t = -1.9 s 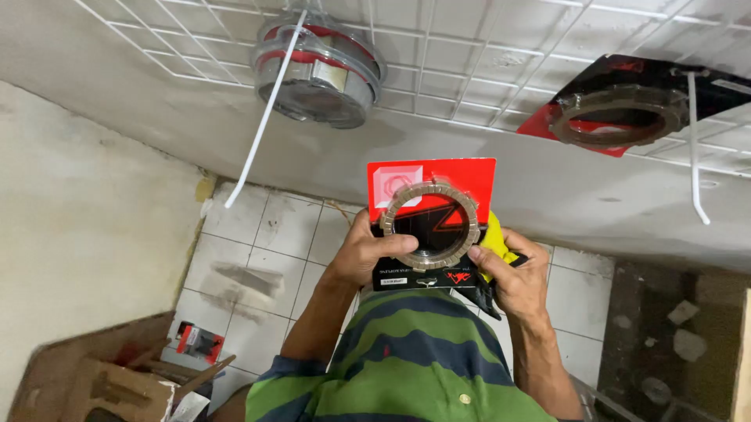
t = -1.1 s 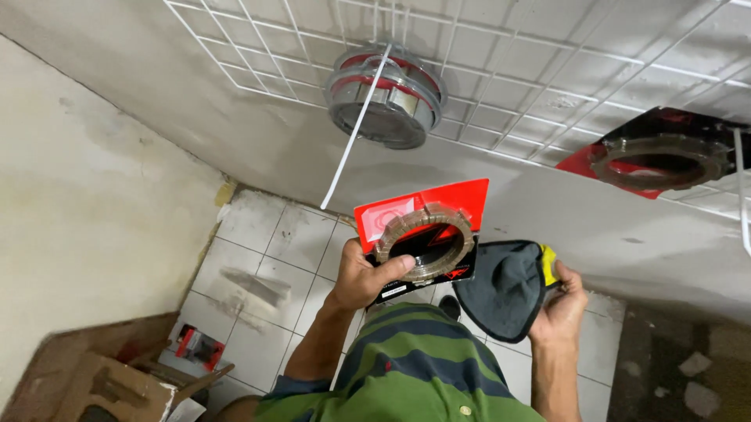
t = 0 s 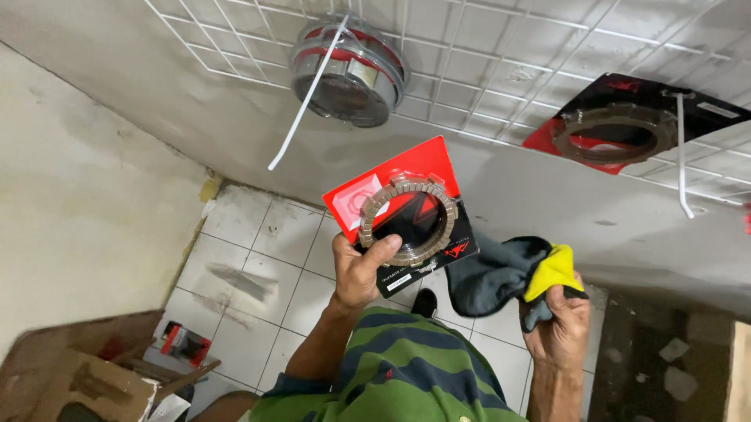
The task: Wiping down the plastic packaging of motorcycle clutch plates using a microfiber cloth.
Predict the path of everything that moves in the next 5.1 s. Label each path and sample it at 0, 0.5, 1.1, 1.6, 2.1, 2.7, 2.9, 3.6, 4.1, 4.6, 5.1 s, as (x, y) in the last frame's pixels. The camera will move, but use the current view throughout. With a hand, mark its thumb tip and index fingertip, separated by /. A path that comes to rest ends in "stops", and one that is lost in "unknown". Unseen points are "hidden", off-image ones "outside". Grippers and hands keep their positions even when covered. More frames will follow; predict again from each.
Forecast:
red and black clutch plate package: (404, 218) (400, 206) (374, 189) (386, 191) (394, 212) (391, 217) (383, 214) (386, 207) (379, 193) (387, 186) (378, 193)
yellow and gray microfiber cloth: (519, 277) (523, 274) (503, 252) (484, 223) (464, 209) (453, 200) (421, 191) (425, 177) (437, 173) (448, 200) (435, 210)
left hand: (392, 244)/(397, 220) (386, 233)/(388, 218) (368, 223)/(365, 218) (381, 226)/(372, 195) (387, 242)/(387, 226) (382, 241)/(376, 255) (384, 243)/(377, 256) (382, 230)/(376, 240) (388, 213)/(386, 226) (391, 209)/(395, 229) (360, 196)/(366, 218)
right hand: (556, 290)/(551, 266) (559, 279)/(549, 257) (539, 281)/(529, 269) (526, 248)/(511, 216) (456, 208)/(462, 197) (441, 190)/(445, 186) (413, 215)/(402, 202) (429, 187)/(415, 171) (419, 198)/(396, 180) (406, 225)/(384, 205) (436, 221)/(425, 215)

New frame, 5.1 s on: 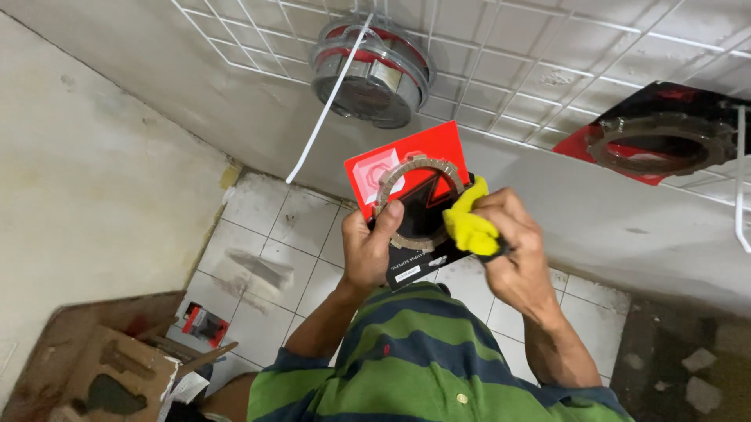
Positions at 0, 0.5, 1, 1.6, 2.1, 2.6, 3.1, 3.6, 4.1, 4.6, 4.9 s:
red and black clutch plate package: (413, 204) (420, 204) (423, 210) (431, 225) (424, 241) (431, 231) (427, 228) (423, 234) (407, 244) (408, 241) (406, 237)
yellow and gray microfiber cloth: (472, 223) (540, 209) (528, 220) (523, 214) (455, 201) (480, 212) (499, 242) (492, 220) (451, 217) (456, 223) (457, 224)
left hand: (395, 207)/(400, 229) (390, 206)/(404, 209) (393, 205)/(405, 209) (422, 235)/(418, 228) (431, 252)/(421, 264) (421, 246)/(411, 260) (408, 247)/(410, 219) (421, 261)/(415, 260) (418, 265)/(413, 268) (408, 264)/(408, 264) (412, 264)/(405, 245)
right hand: (472, 235)/(461, 228) (558, 234)/(557, 205) (541, 227)/(539, 215) (525, 220)/(527, 209) (460, 210)/(443, 199) (471, 207)/(473, 197) (478, 246)/(478, 242) (472, 227)/(483, 218) (431, 240)/(439, 221) (446, 223)/(457, 216) (438, 226)/(454, 202)

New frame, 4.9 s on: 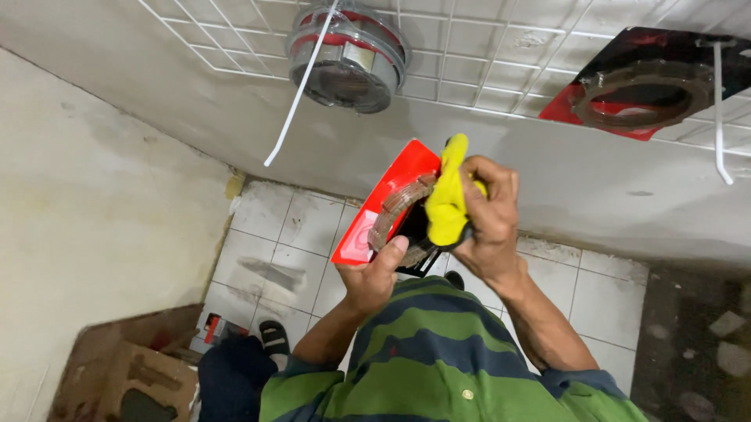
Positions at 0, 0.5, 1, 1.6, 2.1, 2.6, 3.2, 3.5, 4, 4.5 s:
red and black clutch plate package: (400, 213) (387, 215) (387, 232) (390, 238) (394, 211) (417, 192) (418, 186) (424, 185) (429, 184) (429, 197)
yellow and gray microfiber cloth: (448, 195) (462, 202) (443, 216) (435, 221) (450, 209) (457, 206) (459, 186) (465, 189) (463, 170) (477, 173)
left hand: (409, 240)/(400, 222) (375, 243)/(355, 215) (380, 268)/(378, 242) (408, 262)/(405, 236) (398, 238)/(391, 213) (417, 224)/(415, 207) (421, 217)/(415, 198) (418, 214)/(422, 217) (426, 211)/(439, 224) (419, 221)/(428, 222)
right hand: (430, 199)/(443, 172) (431, 226)/(440, 201) (422, 226)/(435, 205) (422, 302)/(418, 235) (406, 263)/(393, 232) (422, 238)/(410, 214) (450, 235)/(421, 201) (450, 253)/(419, 214) (464, 208)/(441, 184) (468, 217)/(448, 182)

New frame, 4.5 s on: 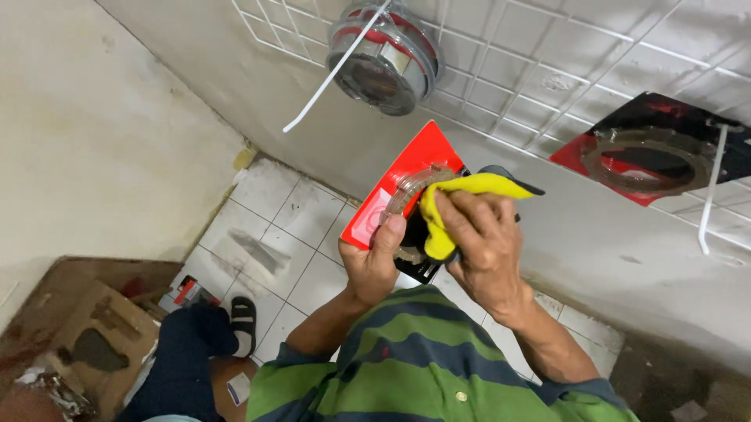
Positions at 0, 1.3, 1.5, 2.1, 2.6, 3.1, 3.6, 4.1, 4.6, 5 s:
red and black clutch plate package: (413, 203) (412, 191) (418, 186) (418, 171) (423, 162) (413, 178) (412, 190) (424, 194) (444, 217) (419, 206)
yellow and gray microfiber cloth: (462, 192) (452, 204) (454, 200) (453, 190) (451, 186) (444, 188) (453, 184) (498, 236) (526, 234) (498, 177)
left hand: (397, 223)/(406, 227) (393, 208)/(403, 213) (396, 204)/(403, 209) (395, 187)/(402, 195) (399, 178)/(406, 188) (415, 192)/(409, 207) (396, 201)/(392, 216) (382, 209)/(380, 187) (413, 224)/(412, 219) (424, 233)/(409, 243)
right hand: (443, 232)/(433, 193) (425, 254)/(412, 219) (423, 252)/(410, 213) (418, 245)/(403, 206) (421, 217)/(395, 188) (434, 187)/(443, 159) (434, 187)/(455, 160) (486, 217)/(492, 210) (504, 215)/(529, 196) (432, 210)/(458, 189)

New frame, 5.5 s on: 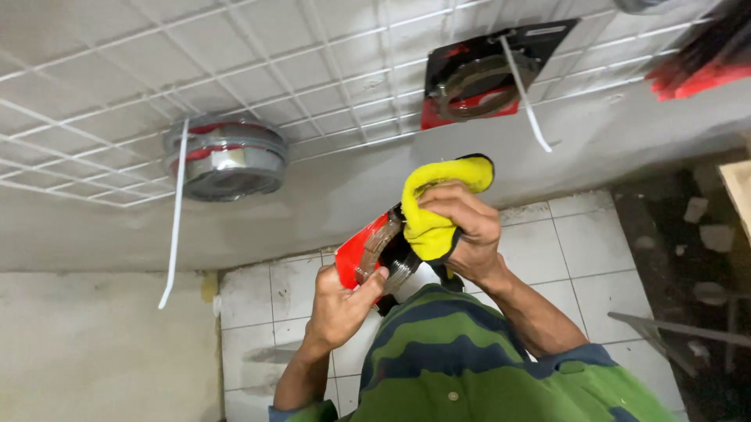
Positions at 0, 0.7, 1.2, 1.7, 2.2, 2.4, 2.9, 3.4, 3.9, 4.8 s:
red and black clutch plate package: (390, 250) (402, 241) (375, 238) (341, 236) (337, 244) (325, 247) (328, 244) (338, 250) (323, 253) (361, 253)
yellow and gray microfiber cloth: (432, 197) (454, 208) (440, 215) (385, 198) (380, 179) (382, 181) (394, 185) (371, 191) (360, 193) (407, 205)
left hand: (388, 271)/(375, 296) (399, 268)/(393, 277) (360, 258)/(351, 276) (343, 257)/(333, 276) (345, 257)/(335, 279) (346, 252)/(332, 277) (355, 268)/(347, 274) (359, 251)/(358, 233) (347, 259)/(343, 263) (356, 271)/(345, 290)
right hand: (412, 231)/(419, 213) (426, 234)/(436, 218) (416, 214)/(422, 211) (371, 216)/(376, 206) (360, 232)/(356, 212) (356, 230)/(352, 213) (344, 253)/(338, 242) (348, 230)/(355, 224) (350, 266)/(335, 234) (391, 238)/(399, 220)

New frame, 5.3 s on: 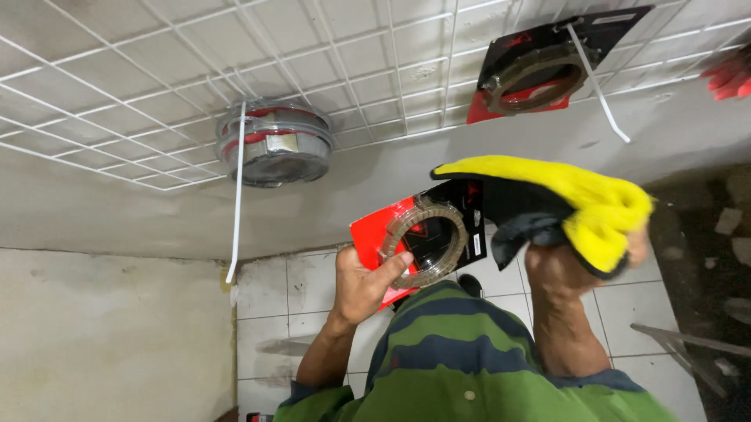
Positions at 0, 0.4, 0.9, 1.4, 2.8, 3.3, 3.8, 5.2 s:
red and black clutch plate package: (420, 241) (426, 238) (427, 243) (409, 226) (399, 212) (399, 206) (405, 204) (407, 212)
yellow and gray microfiber cloth: (559, 211) (597, 262) (552, 253) (465, 208) (452, 190) (447, 204) (425, 247) (441, 225)
left hand: (402, 262)/(400, 265) (407, 257)/(409, 245) (405, 263)/(405, 259) (401, 248)/(412, 279) (363, 227)/(379, 260) (354, 222)/(372, 261) (357, 221)/(376, 258) (359, 229)/(378, 268)
right hand: (554, 194)/(564, 203) (615, 263)/(606, 247) (553, 258)/(551, 240) (425, 256)/(427, 219) (418, 253)/(411, 218) (425, 234)/(420, 216) (412, 258)/(397, 244) (424, 299)/(390, 242)

